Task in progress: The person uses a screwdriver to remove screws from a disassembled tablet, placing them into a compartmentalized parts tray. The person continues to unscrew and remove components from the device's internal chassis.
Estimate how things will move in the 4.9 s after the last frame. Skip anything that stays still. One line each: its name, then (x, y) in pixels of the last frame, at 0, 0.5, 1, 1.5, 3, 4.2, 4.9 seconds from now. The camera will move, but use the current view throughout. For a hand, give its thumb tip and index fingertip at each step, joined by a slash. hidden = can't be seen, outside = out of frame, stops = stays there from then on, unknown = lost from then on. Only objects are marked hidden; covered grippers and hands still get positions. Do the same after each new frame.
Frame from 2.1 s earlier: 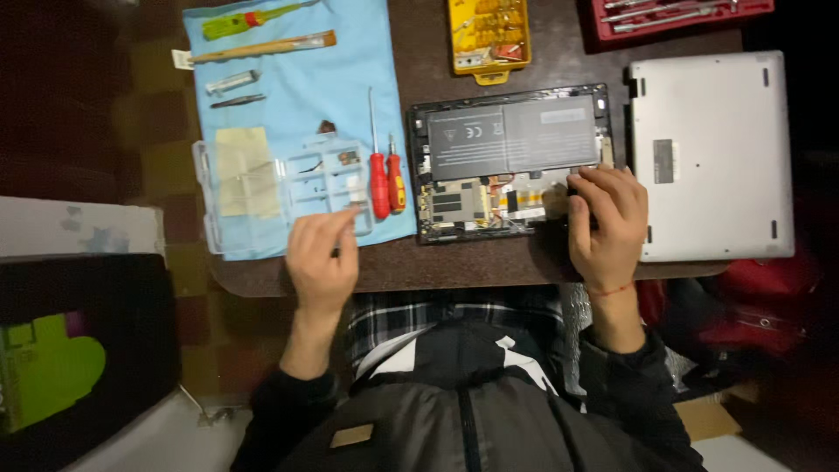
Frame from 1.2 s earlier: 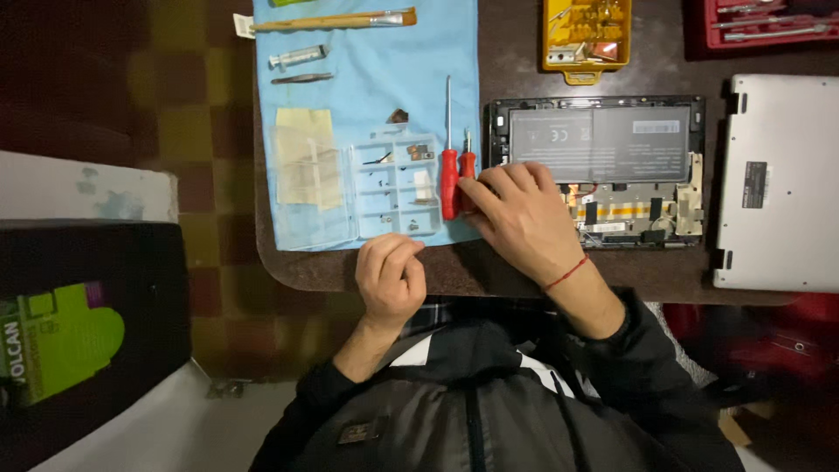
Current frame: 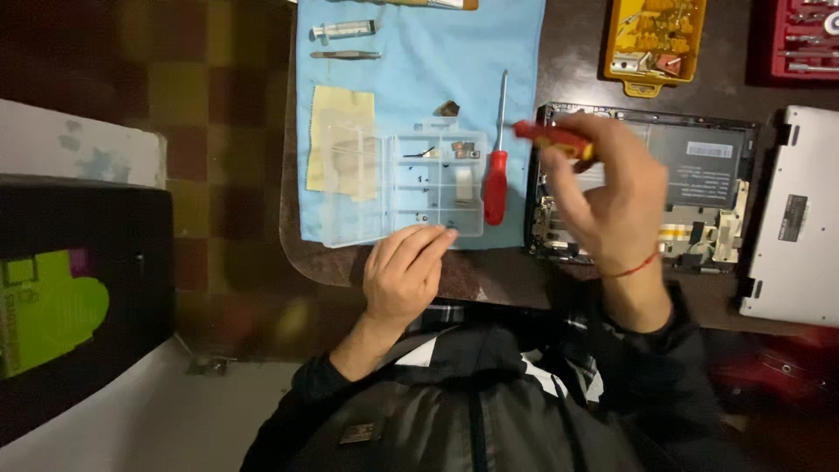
short red and yellow screwdriver: (551, 139) (453, 163) (456, 161) (452, 164) (456, 165) (449, 168) (496, 173)
right hand: (549, 146)/(555, 121) (456, 172)/(454, 147) (460, 172)/(458, 146) (457, 171)/(453, 150) (457, 174)/(457, 149) (452, 177)/(449, 152) (499, 182)/(503, 155)

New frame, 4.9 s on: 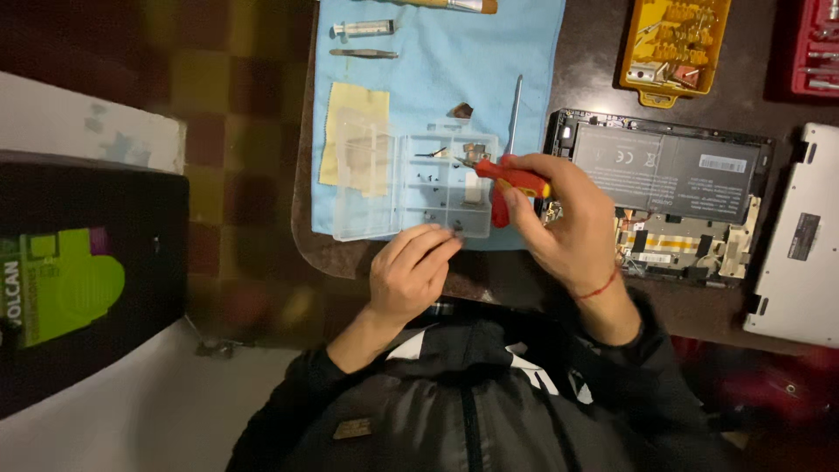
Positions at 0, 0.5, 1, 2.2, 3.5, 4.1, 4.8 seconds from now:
short red and yellow screwdriver: (507, 177) (535, 195) (539, 193) (542, 192) (537, 190) (539, 190) (724, 161)
left hand: (443, 242)/(463, 238) (432, 179)/(430, 181) (427, 166)/(420, 178) (425, 169)/(414, 181) (423, 167)/(415, 183) (427, 164)/(422, 173) (532, 162)/(542, 158)
right hand: (509, 186)/(515, 160) (532, 208)/(538, 178) (536, 206)/(539, 178) (536, 201)/(543, 174) (535, 199)/(536, 174) (536, 199)/(540, 173) (729, 167)/(756, 142)

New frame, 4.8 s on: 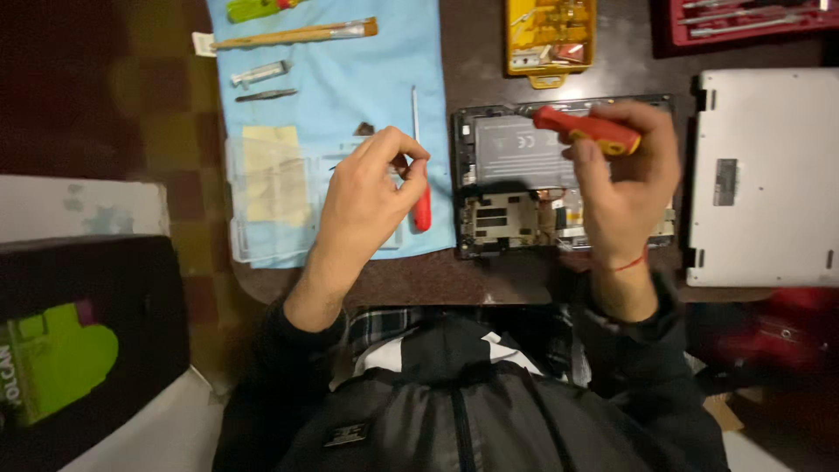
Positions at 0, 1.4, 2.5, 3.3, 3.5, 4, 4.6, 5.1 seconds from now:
short red and yellow screwdriver: (579, 128) (644, 138) (632, 124) (636, 113) (648, 99) (682, 85) (707, 71) (750, 76)
left hand: (415, 164)/(419, 159) (540, 148)/(525, 115) (532, 143)/(531, 111) (526, 132)/(528, 103) (509, 120)/(510, 93) (499, 113)/(504, 90) (494, 104)/(504, 91) (479, 93)/(493, 82)
right hand: (581, 134)/(605, 105) (658, 143)/(657, 122) (641, 133)/(645, 108) (647, 116)/(650, 96) (661, 98)/(663, 83) (697, 81)/(705, 67) (716, 75)/(731, 59) (745, 77)/(773, 62)

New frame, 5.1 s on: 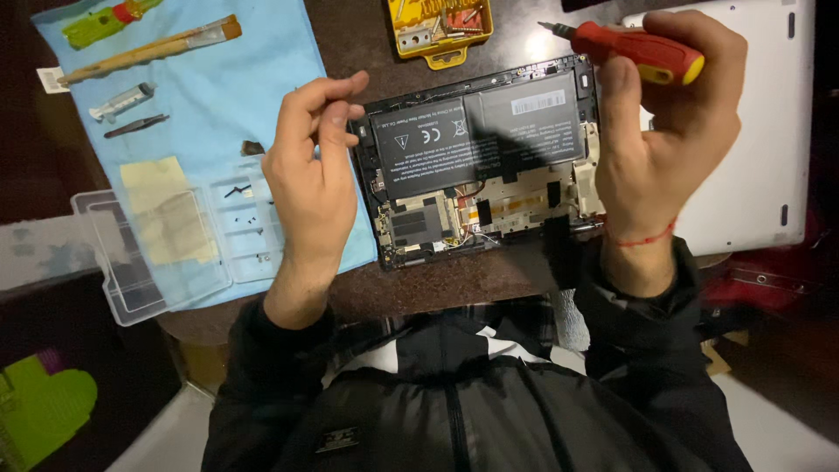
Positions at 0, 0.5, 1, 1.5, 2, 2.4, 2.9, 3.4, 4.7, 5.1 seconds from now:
short red and yellow screwdriver: (629, 50) (643, 73) (643, 110) (596, 161) (602, 169) (590, 176) (586, 178) (584, 177) stops
left hand: (333, 107)/(347, 91) (336, 108)/(346, 93) (350, 114)/(361, 91) (440, 209)/(419, 134) (459, 240)/(430, 136) (460, 253)/(438, 151) (438, 271)/(438, 185) (420, 287)/(428, 210) (339, 196)/(329, 151) (339, 189)/(341, 182)
right hand: (621, 53)/(654, 27) (638, 83)/(671, 50) (633, 122)/(670, 89) (591, 173)/(618, 151) (598, 179)/(625, 160) (588, 183)/(610, 165) (583, 186)/(607, 168) stops

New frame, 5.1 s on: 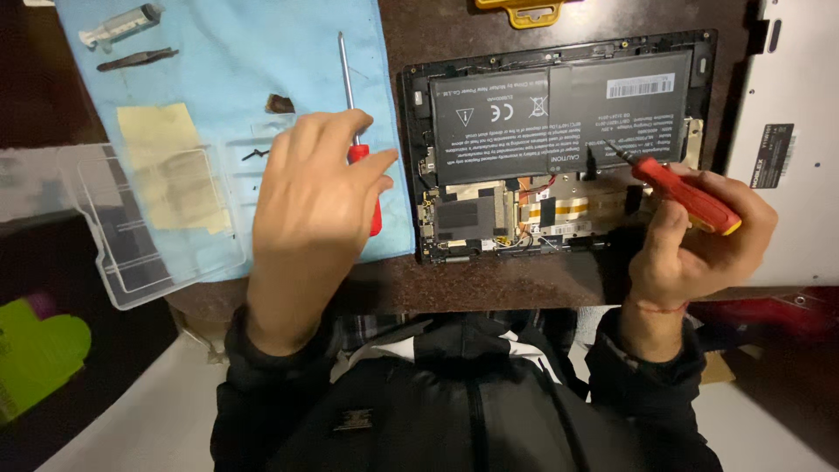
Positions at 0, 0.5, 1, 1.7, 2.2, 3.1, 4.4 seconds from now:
short red and yellow screwdriver: (679, 190) (680, 193) (688, 198) (663, 220) (660, 218) (666, 218) (661, 212)
left hand: (381, 174)/(385, 166) (398, 168)/(397, 169) (465, 188)/(479, 180) (501, 253)/(519, 187) (496, 259)/(518, 188) (502, 197)/(503, 98) (418, 113)/(420, 116)
right hand: (676, 203)/(710, 186) (676, 204)/(708, 184) (685, 206)/(714, 188) (657, 227)/(685, 214) (653, 225)/(686, 211) (660, 224)/(692, 211) (659, 219)/(686, 201)

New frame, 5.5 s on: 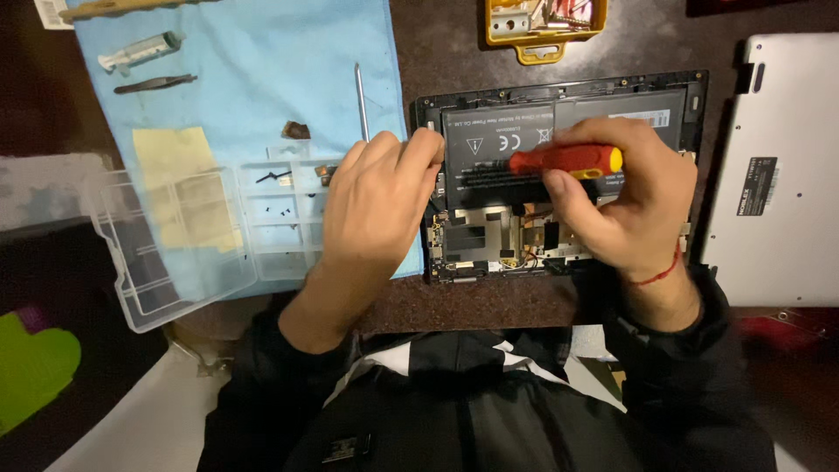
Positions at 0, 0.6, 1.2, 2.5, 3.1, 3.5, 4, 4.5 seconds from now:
short red and yellow screwdriver: (560, 160) (561, 163) (561, 162) (559, 162) (560, 160) (546, 148) (494, 150) (516, 144)
left hand: (418, 165)/(425, 172) (413, 169)/(428, 167) (423, 175)/(432, 175) (421, 179)/(430, 182) (412, 175)/(419, 171) (432, 153)/(426, 154) (411, 277)/(426, 269) (440, 284)/(428, 252)
right hand: (553, 168)/(572, 138) (553, 171)/(571, 140) (552, 169)/(570, 141) (552, 170)/(570, 139) (551, 169)/(569, 139) (540, 166)/(575, 118) (492, 160)/(509, 110) (515, 151)/(539, 113)

